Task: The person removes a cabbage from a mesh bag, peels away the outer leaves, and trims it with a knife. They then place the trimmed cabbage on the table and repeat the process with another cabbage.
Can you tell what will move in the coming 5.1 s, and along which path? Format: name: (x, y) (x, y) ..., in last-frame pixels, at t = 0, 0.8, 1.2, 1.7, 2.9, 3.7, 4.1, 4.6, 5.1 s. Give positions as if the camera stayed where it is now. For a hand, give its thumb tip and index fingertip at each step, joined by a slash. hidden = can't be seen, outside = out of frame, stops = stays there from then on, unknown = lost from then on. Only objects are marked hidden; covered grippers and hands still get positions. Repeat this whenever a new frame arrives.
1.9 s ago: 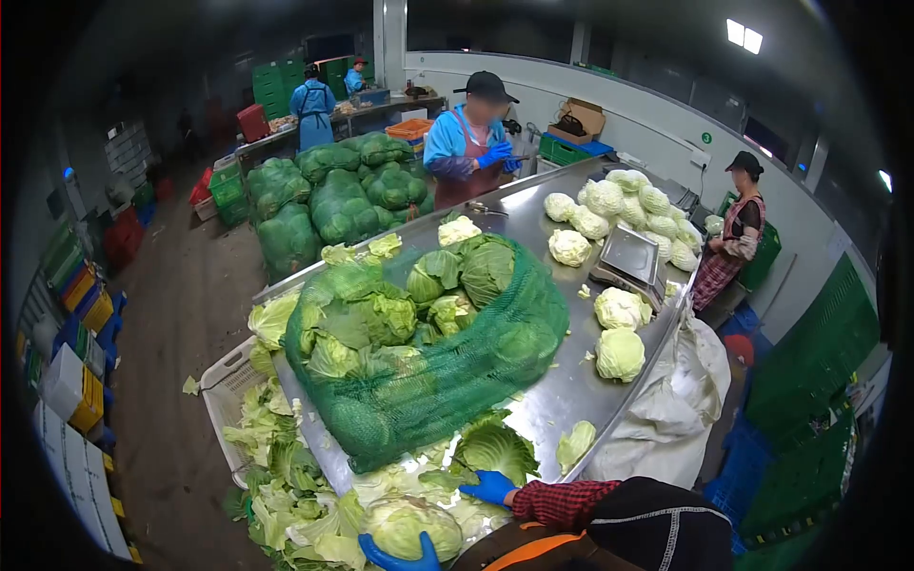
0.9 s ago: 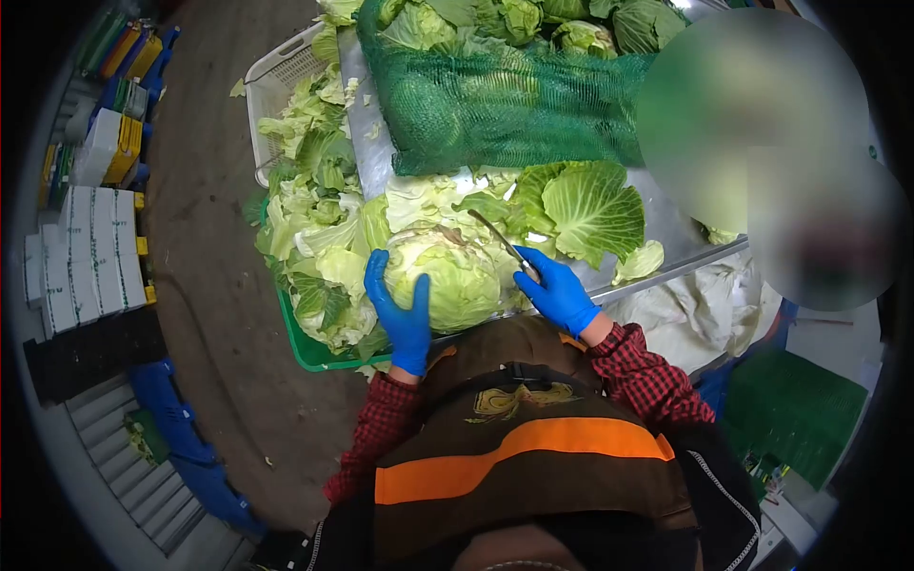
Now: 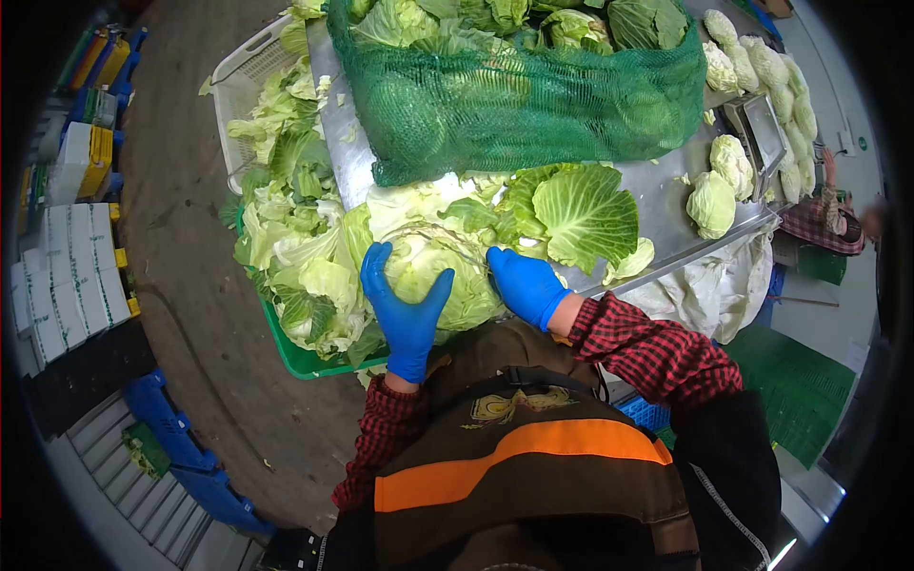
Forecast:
pale green cabbage: (440, 277) (430, 265) (440, 263) (411, 308) (375, 345) (404, 301) (403, 302) (420, 300) (416, 305)
curved knife: (493, 266) hidden hidden (491, 233) hidden (368, 247) (363, 199) (456, 249) (444, 289)
green outer cabbage leaves: (474, 214) (474, 214) (474, 214) (474, 214) (365, 248) (255, 258) stops
pale cabbage leaf: hidden hidden hidden hidden hidden hidden (365, 215) (329, 305) (339, 318)
left hand: (442, 275)/(387, 247) (422, 241)/(375, 221) (434, 238)/(384, 218) (375, 305)/(351, 284) (340, 390)/(342, 366) (390, 307)/(353, 267) (400, 318)/(352, 291) (407, 315)/(378, 311) (407, 307)/(381, 297)
right hand: (498, 272)/(497, 260) (485, 248)/(483, 240) (486, 248)/(488, 240) (498, 272)/(506, 264) (415, 288)/(420, 230) (384, 272)/(386, 239) (368, 220)/(374, 194) (469, 265)/(471, 268) (465, 299)/(472, 295)

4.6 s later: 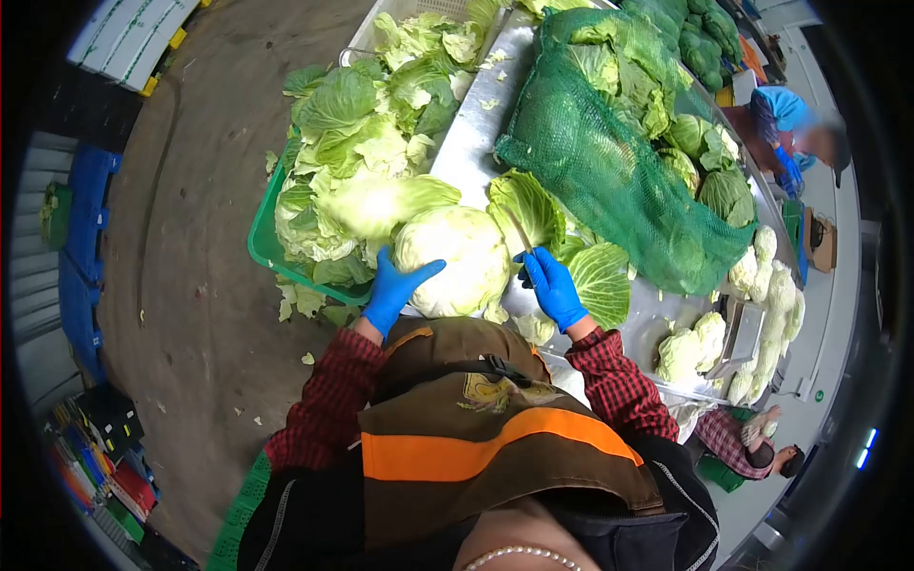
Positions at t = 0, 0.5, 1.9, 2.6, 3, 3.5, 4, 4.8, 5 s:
curved knife: (523, 241) (491, 263) (492, 210) (522, 247) (518, 237) (476, 181) (528, 199) (483, 259) (469, 255)
left hand: (437, 264)/(402, 245) (453, 255)/(425, 233) (465, 258)/(416, 233) (444, 246)/(406, 209) (451, 247)/(425, 212) (450, 248)/(426, 213) (422, 261)/(391, 251) (426, 256)/(398, 230) (425, 254)/(398, 229)
right hand: (526, 259)/(520, 264) (502, 282)/(508, 284) (488, 253)/(506, 214) (523, 261)/(530, 254) (516, 248)/(520, 250) (473, 202)/(484, 190) (525, 216)/(532, 208) (495, 277)/(501, 278) (483, 268)/(490, 268)

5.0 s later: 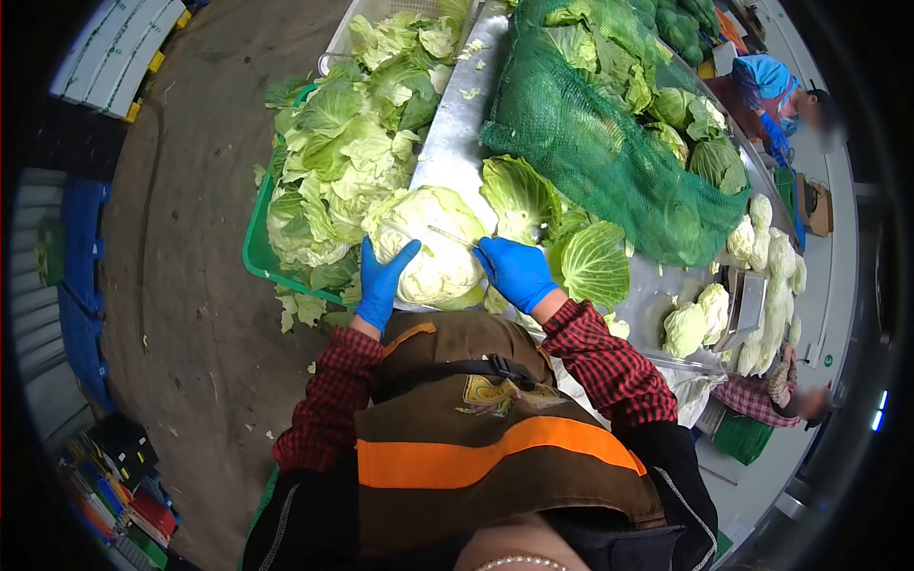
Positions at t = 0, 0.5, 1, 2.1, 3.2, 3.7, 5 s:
pale green cabbage: (430, 246) (429, 244) (431, 244) (435, 241) (447, 249) (446, 249) (449, 238)
curved knife: (463, 243) (474, 234) (454, 195) (512, 216) (505, 235) (494, 204) (511, 234)
left hand: (418, 246)/(389, 224) (419, 245)/(389, 227) (421, 246)/(387, 227) (425, 231)/(400, 193) (433, 246)/(402, 223) (434, 249)/(394, 224) (446, 229)/(403, 227)
right hand: (478, 255)/(485, 254) (481, 248)/(489, 246) (444, 228)/(458, 183) (506, 237)/(509, 228) (506, 255)/(508, 258) (473, 212)/(493, 188) (509, 255)/(510, 256)

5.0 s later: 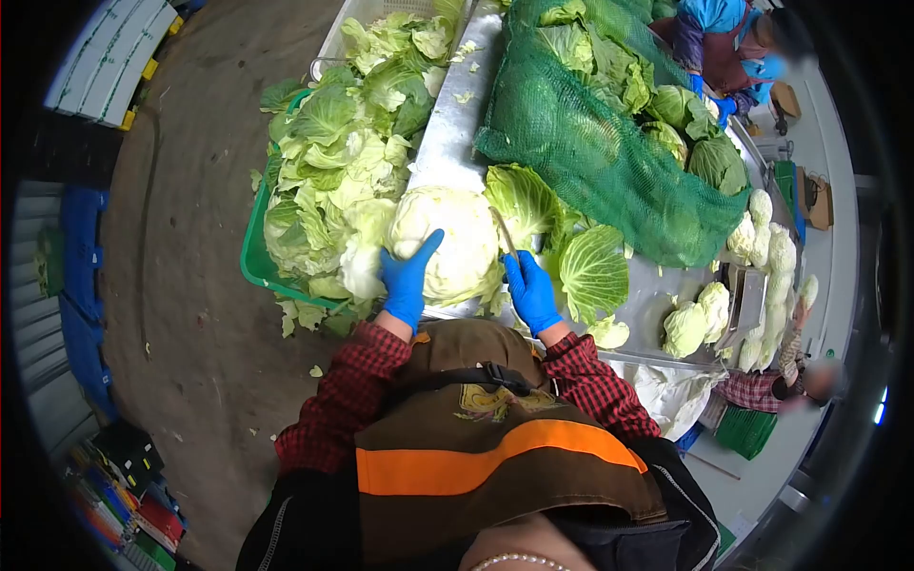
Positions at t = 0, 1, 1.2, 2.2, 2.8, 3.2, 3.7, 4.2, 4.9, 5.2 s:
pale green cabbage: (446, 247) (446, 246) (446, 246) (434, 242) (434, 241) (438, 243) (441, 240) (410, 257) (432, 245) (442, 248)
curved knife: (508, 241) (525, 244) (494, 204) (461, 236) (473, 247) (508, 203) hidden hidden (469, 246) (473, 253)
bunch of pale cabbage leaves: hidden hidden hidden hidden hidden (484, 190) (476, 183) (479, 213) (500, 193) (500, 193)
left hand: (442, 239)/(399, 236) (445, 245)/(419, 232) (445, 244)/(410, 235) (431, 234)/(410, 206) (432, 234)/(415, 206) (434, 235)/(414, 205) (420, 217)/(376, 168) (383, 233)/(370, 225) (415, 243)/(400, 240) (426, 250)/(418, 244)
right hand: (506, 263)/(507, 264) (514, 260)/(522, 250) (472, 226)/(499, 195) (474, 253)/(479, 252) (484, 261)/(488, 260) (501, 223)/(506, 221) (466, 193)/(488, 173) (473, 196)/(498, 178) (481, 268)/(486, 265) (485, 274)/(486, 272)

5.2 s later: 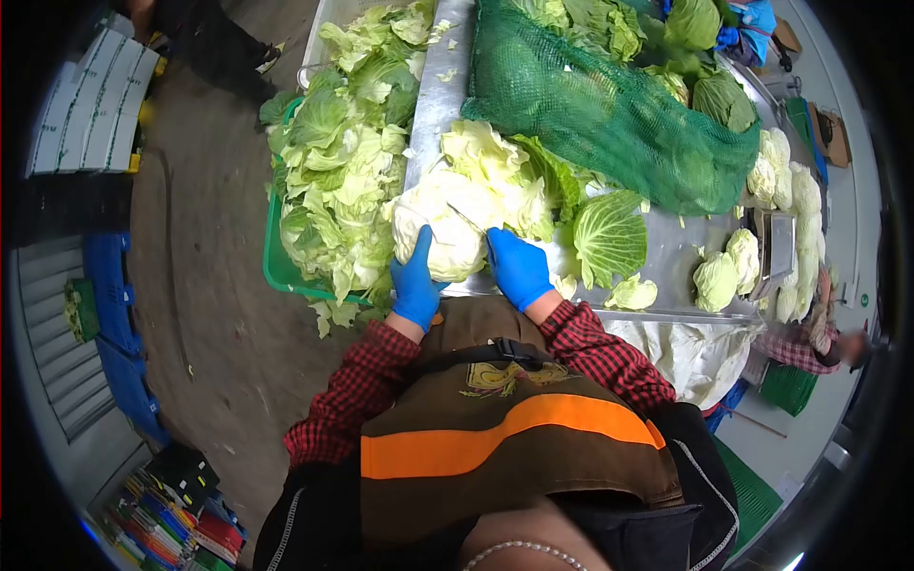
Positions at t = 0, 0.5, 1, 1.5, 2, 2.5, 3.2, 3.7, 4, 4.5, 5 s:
pale green cabbage: (444, 227) (442, 221) (446, 223) (437, 221) (418, 217) (396, 219) (425, 235) (418, 222) (420, 229) (422, 246) (424, 224)
curved knife: (476, 227) (489, 184) (485, 182) (479, 178) (473, 175) (461, 189) (445, 207) (427, 245) (473, 182) (390, 211) (424, 223)
left hand: (427, 231)/(422, 227) (436, 244)/(419, 238) (447, 237)/(419, 230) (405, 232)/(403, 225) (384, 229)/(364, 206) (361, 201)/(374, 198) (380, 226)/(403, 222) (391, 210)/(412, 207) (368, 222)/(400, 218) (399, 250)/(400, 233) (397, 215)/(409, 218)
right hand: (491, 246)/(492, 244) (468, 223)/(496, 200) (485, 203)/(497, 183) (501, 184)/(516, 168) (473, 226)/(476, 206) (438, 246)/(455, 164) (442, 230)/(436, 203) (436, 256)/(417, 221) (450, 210)/(444, 200) (399, 241)/(409, 205) (459, 231)/(476, 173)

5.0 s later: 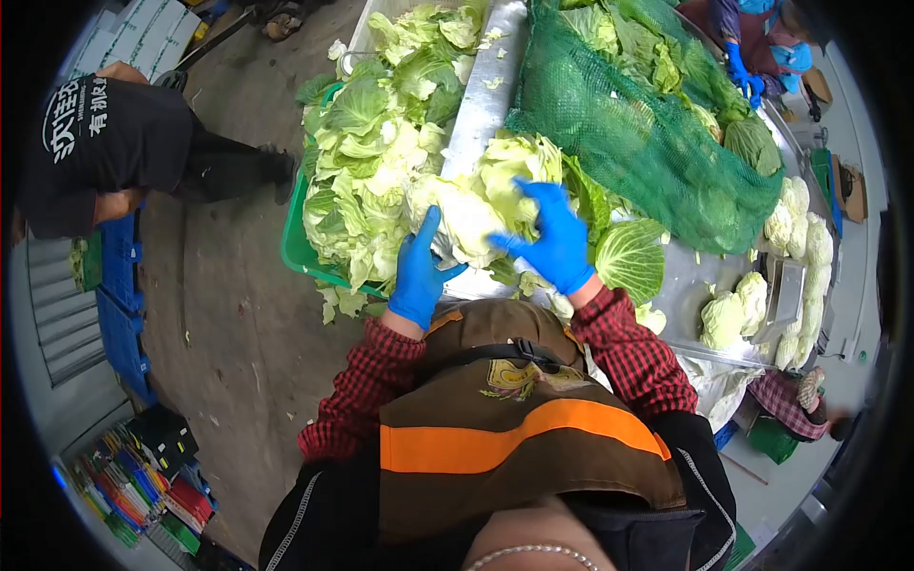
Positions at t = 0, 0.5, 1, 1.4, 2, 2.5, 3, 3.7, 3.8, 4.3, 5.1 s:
pale green cabbage: (457, 224) (453, 223) (449, 223) (438, 254) (458, 225) (479, 247) (462, 239) (404, 236) (407, 240) (402, 228) (471, 246)
curved knife: (461, 223) (493, 241) (466, 254) (465, 256) (496, 200) (521, 209) (507, 226) (494, 195) (492, 190) (482, 167) (548, 139)
bunch of pale cabbage leaves: (520, 171) (520, 171) (520, 171) (520, 171) (520, 171) (520, 171) (520, 171) (485, 168) (465, 155) (403, 119) (403, 119)
left hand: (433, 211)/(442, 217) (432, 216)/(442, 219) (429, 233)/(434, 228) (393, 236)/(427, 232) (474, 271)/(422, 201) (435, 225)/(443, 214) (478, 251)/(428, 226) (372, 243)/(378, 228) (371, 251)/(376, 233) (367, 267)/(357, 225) (449, 258)/(414, 220)
right hand: (495, 236)/(518, 182) (490, 245)/(477, 231) (473, 272)/(466, 237) (466, 290)/(456, 273) (469, 227)/(488, 194) (509, 253)/(507, 209) (498, 249)/(505, 231) (491, 229)/(534, 190) (476, 214)/(520, 180) (457, 164)/(452, 164) (535, 127)/(523, 133)

